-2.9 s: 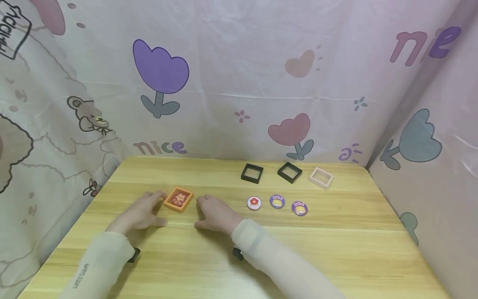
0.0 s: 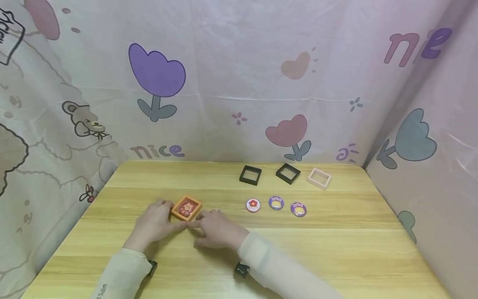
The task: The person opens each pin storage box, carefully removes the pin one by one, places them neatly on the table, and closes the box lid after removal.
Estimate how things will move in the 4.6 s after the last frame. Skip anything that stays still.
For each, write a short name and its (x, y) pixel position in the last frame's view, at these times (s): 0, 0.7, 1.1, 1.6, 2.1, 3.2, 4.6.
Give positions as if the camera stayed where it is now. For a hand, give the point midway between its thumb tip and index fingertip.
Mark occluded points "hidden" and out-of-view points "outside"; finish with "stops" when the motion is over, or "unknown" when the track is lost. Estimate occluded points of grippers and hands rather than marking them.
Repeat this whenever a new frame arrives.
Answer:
orange pin storage box: (187, 209) (186, 208) (185, 208) (189, 205) (194, 204) (210, 212) (220, 195)
red paw-print pin: (187, 208) (186, 207) (185, 207) (189, 204) (194, 204) (210, 212) (220, 194)
left hand: (174, 218) (175, 216) (174, 215) (178, 211) (183, 209) (198, 214) (210, 200)
right hand: (182, 237) (193, 228) (199, 223) (204, 217) (208, 216) (213, 211) (219, 201)

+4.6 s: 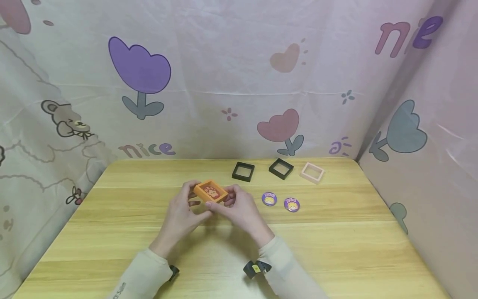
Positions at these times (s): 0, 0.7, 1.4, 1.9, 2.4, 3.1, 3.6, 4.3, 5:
orange pin storage box: (211, 194) (204, 197) (210, 204) (211, 204) (213, 205) (207, 206) (206, 206) (203, 207) (202, 209)
red paw-print pin: (211, 193) (204, 196) (211, 204) (211, 204) (213, 205) (209, 204) (207, 205) hidden hidden
left hand: (201, 199) (195, 198) (201, 206) (200, 205) (201, 209) stops
right hand: (210, 200) (211, 197) (205, 203) (203, 206) (205, 209) (210, 216) (209, 215) (206, 218) (204, 218)

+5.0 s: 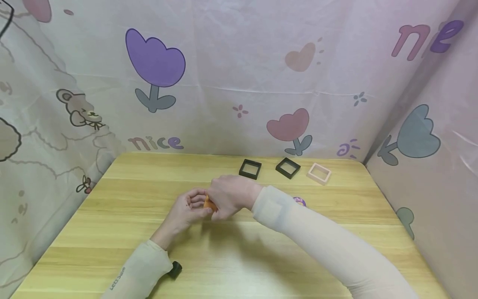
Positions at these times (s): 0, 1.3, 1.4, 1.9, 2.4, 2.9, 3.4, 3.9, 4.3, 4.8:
orange pin storage box: (211, 203) (210, 202) (211, 200) (211, 193) (214, 195) (214, 196) (214, 195) (215, 194) (215, 195) (211, 198)
red paw-print pin: hidden hidden hidden (211, 193) (215, 195) (214, 196) (214, 195) (215, 196) (215, 199) (210, 203)
left hand: (205, 204) (204, 204) (203, 204) (197, 197) (202, 199) (202, 200) (202, 198) (202, 197) (203, 199) (198, 190)
right hand: (213, 212) (213, 212) (214, 210) (208, 200) (209, 198) (209, 193) (208, 184) (208, 179) (209, 178) (205, 181)

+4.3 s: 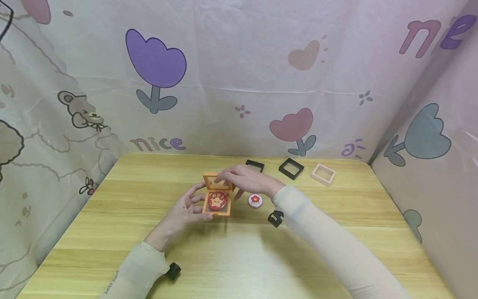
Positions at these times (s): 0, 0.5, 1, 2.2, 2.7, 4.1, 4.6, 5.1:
orange pin storage box: (217, 197) (213, 201) (210, 200) (202, 191) (200, 187) stops
red paw-print pin: (217, 201) (213, 206) (209, 205) (202, 197) (201, 197) (221, 183) (234, 189) (234, 194)
left hand: (205, 201) (200, 192) (198, 191) (188, 184) (189, 184) (182, 183) stops
right hand: (211, 180) (207, 183) (206, 183) (203, 198) (197, 203) (216, 188) (231, 192) (229, 199)

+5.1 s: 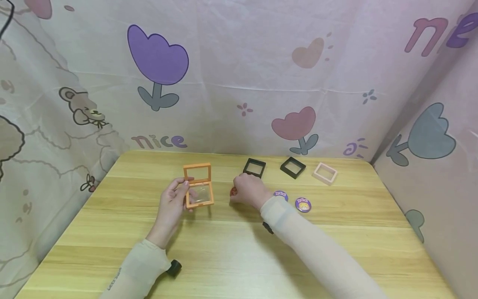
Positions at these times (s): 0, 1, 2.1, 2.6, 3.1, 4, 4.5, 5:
orange pin storage box: (199, 187) (207, 187) (213, 190) stops
left hand: (184, 181) (193, 181) (200, 181) (200, 189) stops
right hand: (231, 198) (218, 174) (218, 177) (217, 178) (217, 180) (216, 187) stops

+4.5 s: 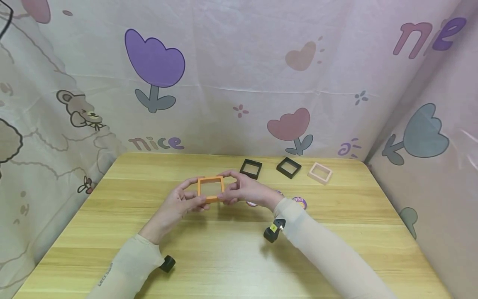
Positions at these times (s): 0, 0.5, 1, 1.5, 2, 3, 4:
orange pin storage box: (211, 189) (211, 189) (213, 192) (210, 177) (209, 167) stops
left hand: (198, 189) (198, 189) (206, 194) (203, 179) (203, 167) (207, 166) (230, 198)
right hand: (214, 188) (213, 189) (214, 192) (225, 192) (254, 190) (266, 193) (265, 200)

